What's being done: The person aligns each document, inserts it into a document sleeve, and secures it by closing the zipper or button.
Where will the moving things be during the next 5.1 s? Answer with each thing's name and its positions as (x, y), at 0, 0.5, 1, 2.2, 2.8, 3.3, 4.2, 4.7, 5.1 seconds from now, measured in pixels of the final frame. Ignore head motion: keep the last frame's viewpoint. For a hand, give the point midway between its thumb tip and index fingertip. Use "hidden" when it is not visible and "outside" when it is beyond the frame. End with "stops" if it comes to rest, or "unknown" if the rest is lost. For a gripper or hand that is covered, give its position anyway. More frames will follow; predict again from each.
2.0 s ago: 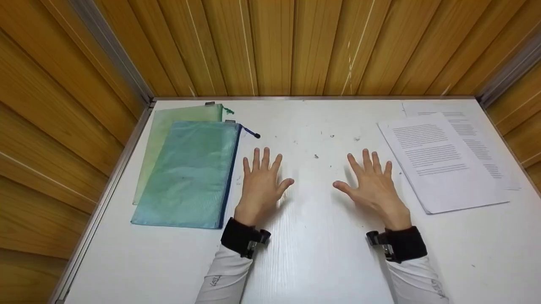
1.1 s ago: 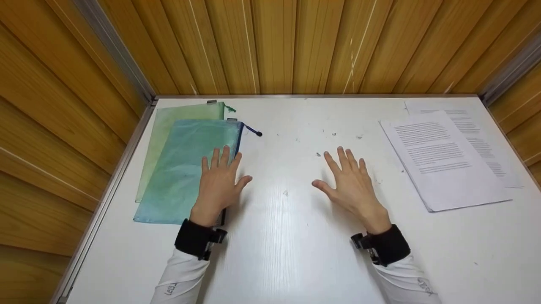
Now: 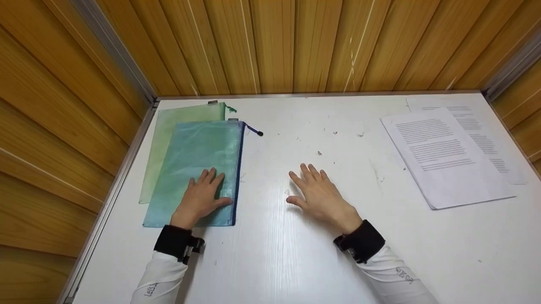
blue mesh zipper sleeve: (200, 172) hidden hidden (237, 180) (281, 176) (294, 175) (298, 175) stops
right hand: (295, 189) (286, 192) (252, 209) (295, 192) (346, 172) (360, 168) (378, 154) (370, 156) (357, 165)

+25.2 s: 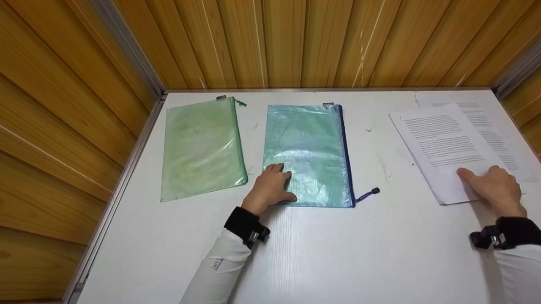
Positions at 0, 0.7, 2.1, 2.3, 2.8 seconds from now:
white printed document: (452, 152) (452, 152) (438, 141) (426, 134) hidden
right hand: (481, 176) (484, 183) (467, 165) (455, 160) unknown

